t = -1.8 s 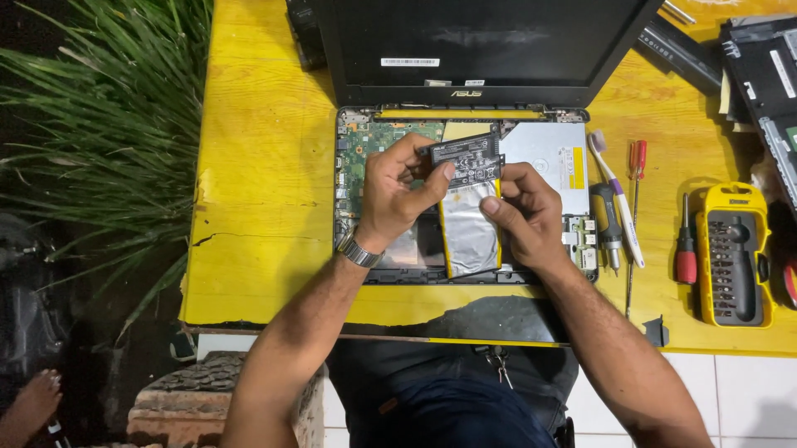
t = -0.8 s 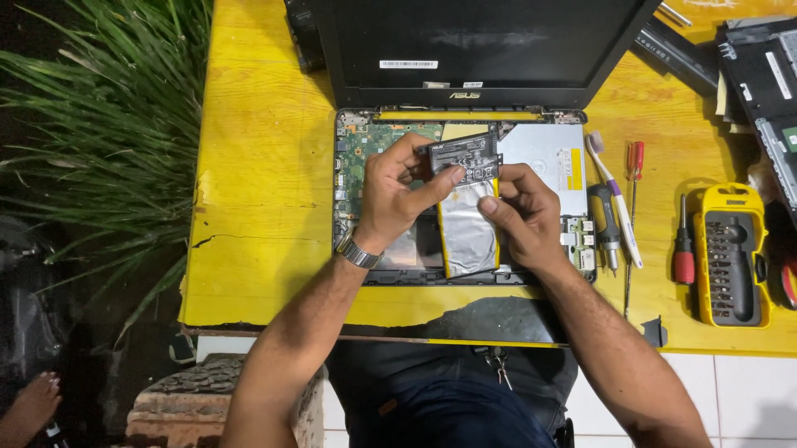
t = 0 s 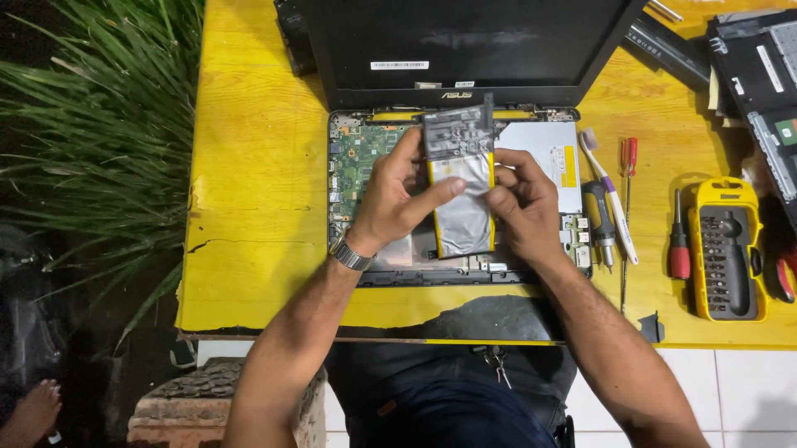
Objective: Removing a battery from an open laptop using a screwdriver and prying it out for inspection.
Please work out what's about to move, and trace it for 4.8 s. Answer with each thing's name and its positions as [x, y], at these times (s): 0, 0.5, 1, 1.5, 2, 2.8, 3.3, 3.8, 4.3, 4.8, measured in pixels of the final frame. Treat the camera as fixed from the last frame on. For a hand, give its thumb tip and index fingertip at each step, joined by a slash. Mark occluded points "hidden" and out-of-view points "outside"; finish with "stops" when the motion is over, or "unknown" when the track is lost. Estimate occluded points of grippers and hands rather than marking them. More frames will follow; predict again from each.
flat silver and black laptop battery: [461, 182] [441, 168] [452, 155] [457, 126] [441, 122] [445, 123] [432, 128] [439, 125] [438, 127] [457, 141]
left hand: [459, 189]/[452, 142] [438, 165]/[430, 131] [440, 156]/[449, 134] [449, 173]/[447, 147] [425, 143]/[427, 142] [427, 140]/[429, 147] [415, 139]/[429, 110] [405, 163]/[415, 138] [399, 168]/[409, 141] [425, 176]/[442, 140]
right hand: [491, 188]/[488, 152] [453, 222]/[453, 182] [462, 204]/[463, 178] [477, 195]/[481, 157] [478, 186]/[482, 166] [499, 176]/[496, 171] [493, 184]/[496, 160] [484, 190]/[506, 146] [480, 196]/[554, 111] [506, 170]/[531, 142]

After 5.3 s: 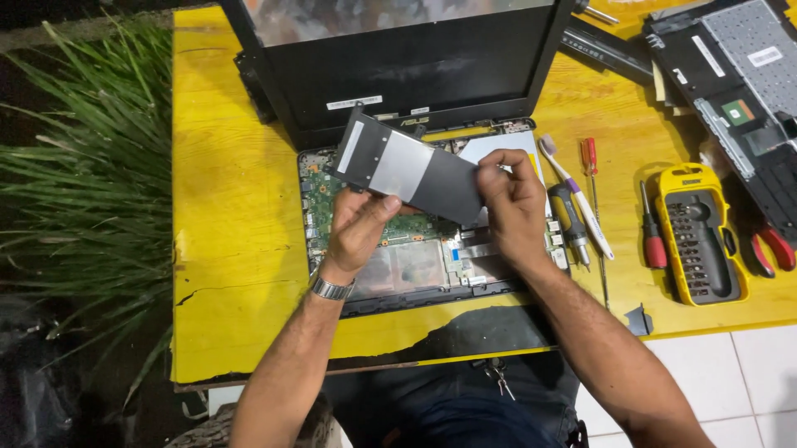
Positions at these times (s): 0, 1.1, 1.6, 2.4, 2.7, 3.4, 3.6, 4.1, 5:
flat silver and black laptop battery: [416, 169] [402, 193] [418, 213] [418, 217] [419, 218] [414, 219] [413, 217] [424, 227] [461, 154]
left hand: [394, 197]/[409, 170] [397, 189]/[378, 230] [418, 202]/[396, 237] [409, 205]/[391, 238] [407, 204]/[389, 237] [409, 193]/[386, 238] [399, 184]/[384, 236] [386, 180]/[399, 180] [418, 213]/[423, 161]
right hand: [492, 170]/[491, 163] [438, 216]/[464, 205] [436, 202]/[440, 217] [439, 210]/[441, 228] [440, 211]/[442, 228] [435, 213]/[442, 231] [437, 208]/[443, 228] [460, 197]/[441, 198] [483, 156]/[477, 130]

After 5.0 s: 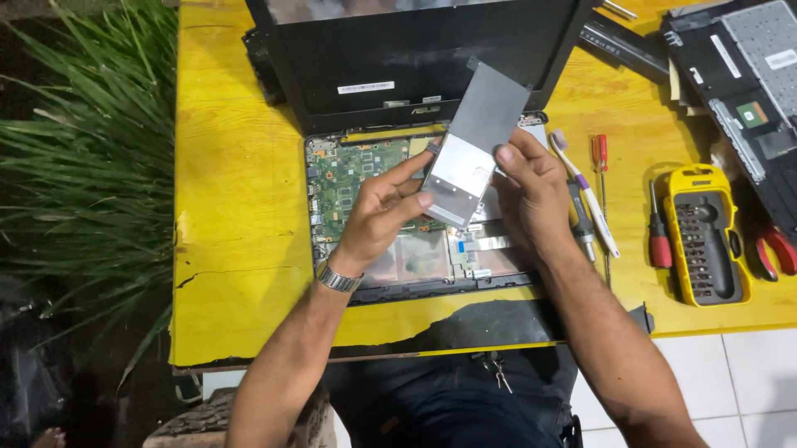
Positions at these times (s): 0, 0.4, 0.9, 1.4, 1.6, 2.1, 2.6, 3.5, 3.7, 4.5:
flat silver and black laptop battery: [474, 144] [485, 150] [462, 160] [466, 162] [466, 162] [457, 180] [458, 182] [480, 146] [472, 156] [469, 160]
left hand: [428, 203]/[434, 151] [429, 211]/[438, 163] [454, 203]/[432, 161] [423, 192]/[433, 163] [422, 188]/[436, 159] [421, 188]/[438, 151] [414, 194]/[437, 151] [430, 186]/[423, 130] [427, 180]/[428, 157] [427, 178]/[430, 155]
right hand: [497, 147]/[491, 121] [511, 155]/[505, 120] [492, 163]/[492, 133] [494, 160]/[491, 126] [495, 158]/[492, 124] [491, 156]/[479, 142] [488, 159]/[468, 155] [497, 170]/[525, 133] [490, 173]/[505, 146] [488, 176]/[502, 154]

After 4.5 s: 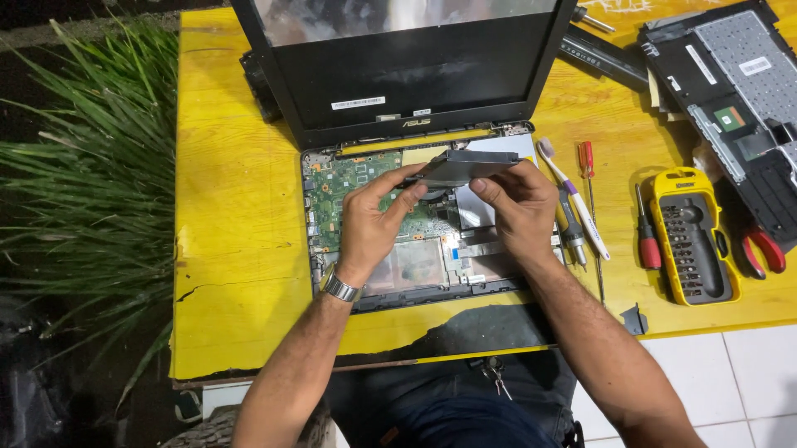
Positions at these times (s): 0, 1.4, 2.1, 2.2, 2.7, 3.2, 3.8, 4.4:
flat silver and black laptop battery: [461, 169] [482, 174] [474, 163] [476, 165] [441, 162] [442, 168] [425, 175] [418, 176]
left hand: [420, 187]/[423, 165] [416, 199]/[424, 186] [399, 191]/[403, 151] [401, 191]/[406, 148] [376, 172]/[376, 151] [374, 175]/[376, 163] [407, 187]/[374, 169] [408, 186]/[363, 172]
right hand: [480, 184]/[492, 163] [526, 161]/[515, 121] [516, 179]/[542, 108] [514, 177]/[535, 105] [476, 171]/[504, 152] [477, 169]/[505, 157] [460, 181]/[487, 165] [457, 185]/[481, 165]

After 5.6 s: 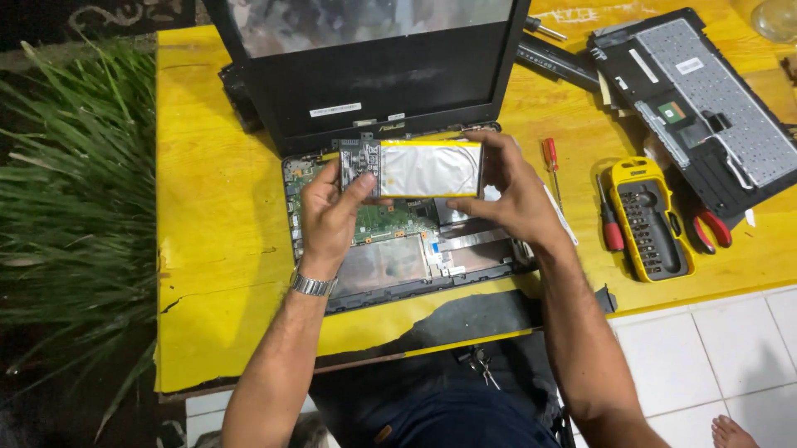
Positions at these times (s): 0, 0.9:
flat silver and black laptop battery: [411, 169] [718, 129]
left hand: [370, 177]/[372, 163] [380, 179]/[399, 178]
right hand: [453, 209]/[471, 132] [702, 172]/[770, 158]

